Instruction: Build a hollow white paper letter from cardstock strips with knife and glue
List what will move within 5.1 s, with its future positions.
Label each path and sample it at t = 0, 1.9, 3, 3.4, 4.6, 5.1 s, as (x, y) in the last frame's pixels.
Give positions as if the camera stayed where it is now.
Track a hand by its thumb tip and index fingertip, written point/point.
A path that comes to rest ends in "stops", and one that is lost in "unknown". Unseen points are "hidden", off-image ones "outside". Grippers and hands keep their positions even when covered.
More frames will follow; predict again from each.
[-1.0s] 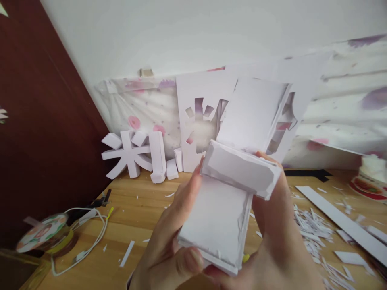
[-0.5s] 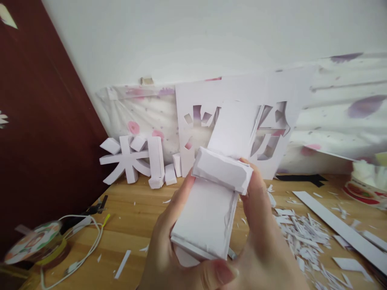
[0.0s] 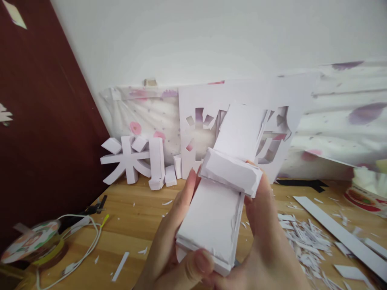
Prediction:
large hollow white paper character: (225, 184) (220, 181) (212, 183) (214, 186) (199, 203) (202, 200)
left hand: (211, 207)/(208, 169) (208, 255)/(191, 180) (226, 242)/(189, 182) (213, 230)/(194, 180) unknown
right hand: (191, 243)/(235, 162) (185, 256)/(239, 164) (194, 253)/(225, 164) (194, 257)/(230, 161) (179, 278)/(208, 173) (189, 271)/(207, 173)

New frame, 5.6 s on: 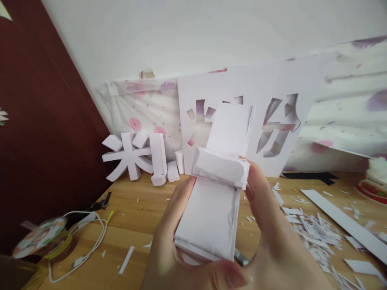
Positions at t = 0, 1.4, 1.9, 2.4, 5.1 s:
large hollow white paper character: (218, 179) (219, 241) (216, 240) (225, 243) outside
left hand: (254, 259)/(191, 179) (188, 204)/(182, 187) (192, 212)/(176, 176) (190, 203)/(202, 193) unknown

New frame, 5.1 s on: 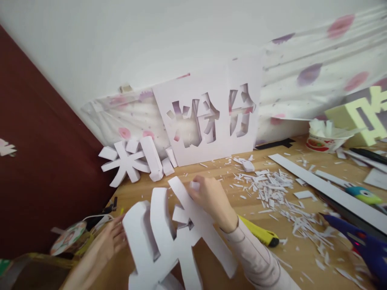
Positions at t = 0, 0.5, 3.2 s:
large hollow white paper character: (172, 240) (176, 263) (174, 220)
yellow utility knife: (259, 232) (259, 232) (231, 275)
small white cardstock piece: (195, 185) (218, 207) (206, 239)
right hand: (192, 186)/(194, 186) (218, 216)/(223, 215) outside/(226, 272)

